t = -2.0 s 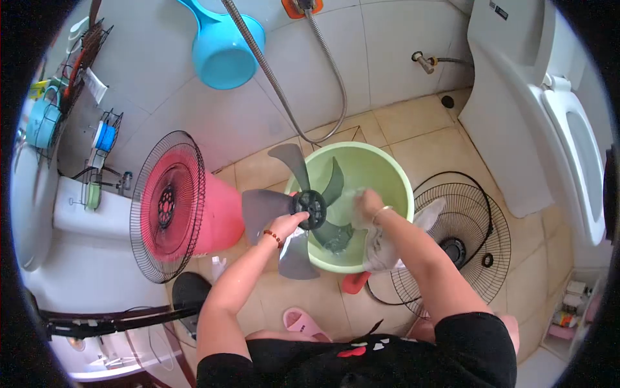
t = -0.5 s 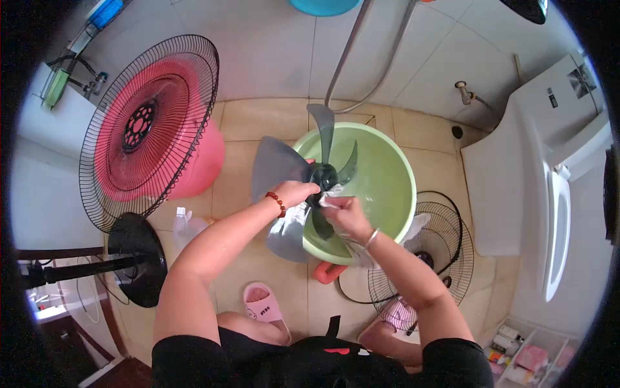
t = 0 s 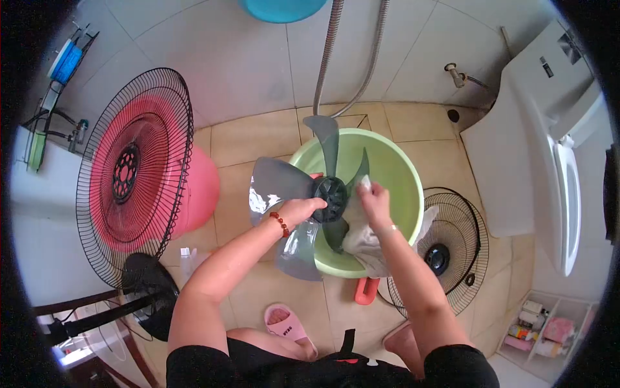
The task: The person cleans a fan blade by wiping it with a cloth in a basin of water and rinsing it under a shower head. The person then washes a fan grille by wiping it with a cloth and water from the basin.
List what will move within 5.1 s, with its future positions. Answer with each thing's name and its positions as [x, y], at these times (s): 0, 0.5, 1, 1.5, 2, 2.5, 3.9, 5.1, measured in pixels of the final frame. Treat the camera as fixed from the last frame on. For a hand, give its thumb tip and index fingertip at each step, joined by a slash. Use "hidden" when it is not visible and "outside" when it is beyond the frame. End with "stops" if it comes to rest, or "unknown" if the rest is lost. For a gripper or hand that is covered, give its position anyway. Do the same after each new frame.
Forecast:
white cloth: [365, 241] [378, 248] [374, 240] [376, 248] [375, 242] [391, 245] [367, 234] [357, 224]
left hand: [324, 200]/[324, 181] [325, 179]/[336, 186] [323, 183]/[329, 178] [318, 181]/[328, 181] [319, 181]/[328, 179] [317, 182]/[324, 180] [323, 185]/[329, 184] [324, 204]/[324, 204]
right hand: [358, 188]/[358, 193] [327, 223]/[329, 222] [370, 199]/[378, 188] [319, 224]/[323, 222] [360, 172]/[359, 182] [329, 208]/[337, 203] [372, 216]/[380, 204] [353, 154]/[363, 147]

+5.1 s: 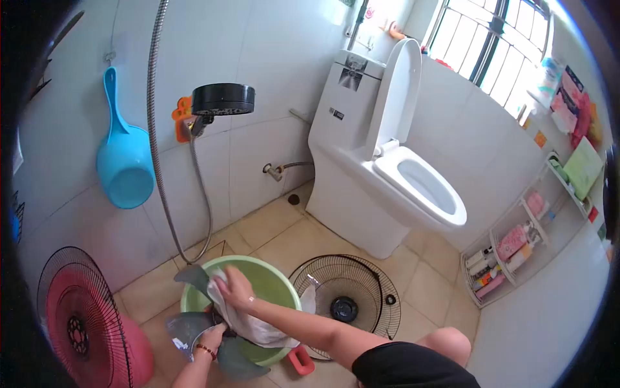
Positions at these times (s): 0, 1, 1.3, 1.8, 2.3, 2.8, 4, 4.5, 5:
gray five-blade fan propeller: [219, 320] [227, 316] [211, 320] [210, 323] [221, 322] [219, 324] [205, 315] [204, 311] [206, 307]
white cloth: [250, 324] [249, 342] [271, 325] [287, 327] [274, 329] [263, 341] [279, 329] [278, 332] [271, 339]
left hand: [223, 322]/[225, 323] [222, 314]/[230, 318] [213, 321]/[202, 309] [200, 310]/[201, 304] [226, 331]/[220, 321] [234, 336]/[227, 324] [209, 354]/[197, 358] [213, 350]/[197, 353] [213, 341]/[194, 345]
right hand: [217, 279]/[223, 270] [242, 371]/[241, 362] [260, 306]/[263, 291] [219, 319]/[220, 316] [246, 303]/[248, 293] [220, 301]/[226, 295] [237, 305]/[239, 303] [265, 324]/[253, 316] [258, 318]/[248, 305]

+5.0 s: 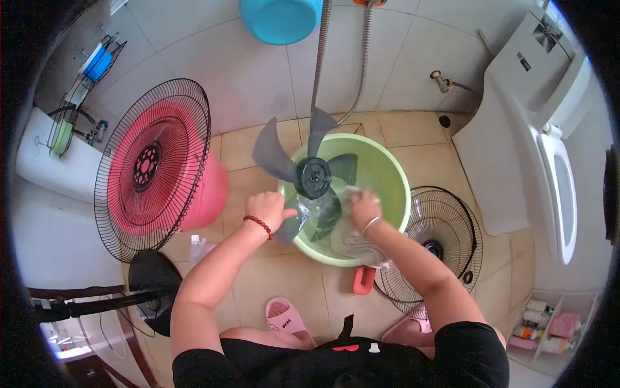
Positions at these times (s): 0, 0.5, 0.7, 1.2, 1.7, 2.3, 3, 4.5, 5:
gray five-blade fan propeller: [313, 178] [317, 176] [316, 176] [304, 178] [310, 181] [314, 180] [327, 180] [432, 154] [405, 160]
white cloth: [356, 242] [309, 207] [312, 203] [360, 256] [362, 254] [318, 238] [357, 250] stops
left hand: [298, 215]/[275, 210] [289, 214]/[283, 210] [288, 212]/[277, 214] [273, 214]/[264, 213] [284, 216]/[275, 217] [285, 221]/[278, 224] [314, 238]/[291, 224] [398, 198]/[391, 192] [378, 211]/[386, 218]
right hand: [355, 214]/[353, 196] [313, 227]/[313, 203] [317, 217]/[315, 198] [350, 232]/[356, 217] [354, 225]/[350, 211] [324, 230]/[321, 213] [416, 227]/[419, 223] [460, 172]/[453, 180] [440, 167]/[440, 185]

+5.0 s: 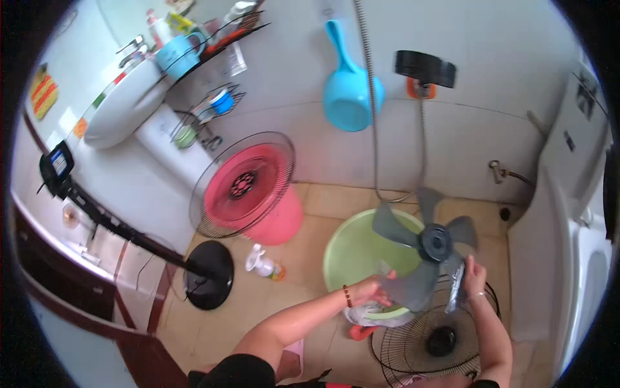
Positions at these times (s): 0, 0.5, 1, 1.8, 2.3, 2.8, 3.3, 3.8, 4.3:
gray five-blade fan propeller: [435, 242] [441, 253] [449, 251] [455, 243] [402, 232] [384, 235] [392, 225] [384, 218] [369, 247]
left hand: [392, 277]/[399, 286] [406, 251]/[412, 266] [416, 248]/[424, 250] [435, 209]/[436, 208] [389, 173]/[381, 190] [405, 174]/[390, 189] [408, 177]/[398, 187] [402, 205]/[403, 202] [389, 214]/[397, 196]
right hand: [469, 257]/[467, 274] [473, 269]/[468, 280] [484, 275]/[478, 285] [452, 287]/[447, 287] [492, 72]/[488, 70] unknown

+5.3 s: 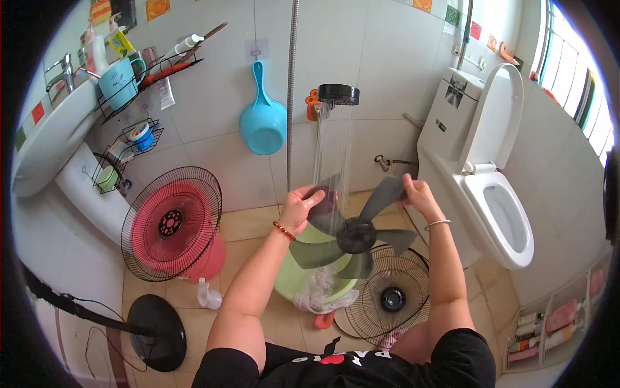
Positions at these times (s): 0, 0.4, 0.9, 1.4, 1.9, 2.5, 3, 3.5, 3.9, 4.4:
gray five-blade fan propeller: [356, 235] [327, 239] [338, 242] [343, 217] [376, 219] [346, 239] [340, 227] [345, 221] [349, 221] [356, 217]
left hand: [324, 194]/[330, 190] [322, 187]/[320, 186] [332, 187]/[331, 186] [292, 185]/[274, 187] [339, 193]/[338, 190] [332, 204]/[328, 194] [319, 193]/[315, 188] [322, 191]/[319, 187] [326, 193]/[322, 187] [350, 182]/[345, 181]
right hand: [401, 182]/[400, 193] [330, 189]/[332, 191] [337, 194]/[335, 192] [357, 177]/[360, 173] [408, 176]/[404, 183] [353, 161]/[352, 164] [336, 110]/[332, 99] [338, 111]/[333, 98] [334, 114]/[327, 99] [353, 177]/[349, 168]

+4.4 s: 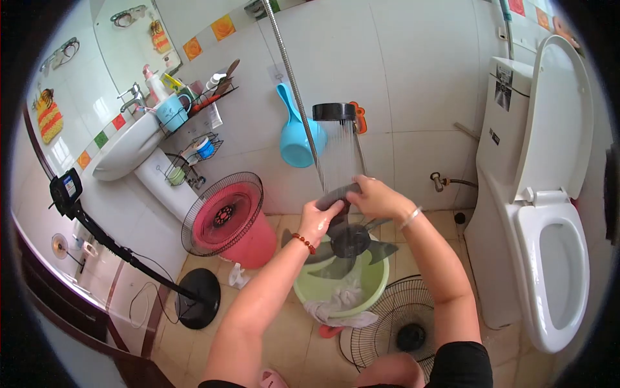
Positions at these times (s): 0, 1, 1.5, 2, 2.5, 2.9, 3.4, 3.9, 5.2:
gray five-blade fan propeller: [349, 240] [382, 237] [366, 244] [360, 232] [386, 244] [337, 235] [323, 253] [330, 267] [364, 258]
left hand: [342, 202]/[343, 201] [328, 191]/[337, 191] [326, 210]/[322, 202] [312, 235]/[290, 224] [324, 228]/[324, 230] [328, 244]/[326, 239] [304, 247]/[322, 242] [317, 260]/[329, 252] [347, 252]/[348, 250]
right hand: [352, 197]/[353, 186] [447, 186]/[436, 191] [424, 189]/[414, 195] [437, 209]/[430, 208] [457, 214]/[450, 214] [407, 200]/[397, 202] [341, 270]/[336, 267] [338, 234]/[332, 236] [366, 248]/[358, 251]

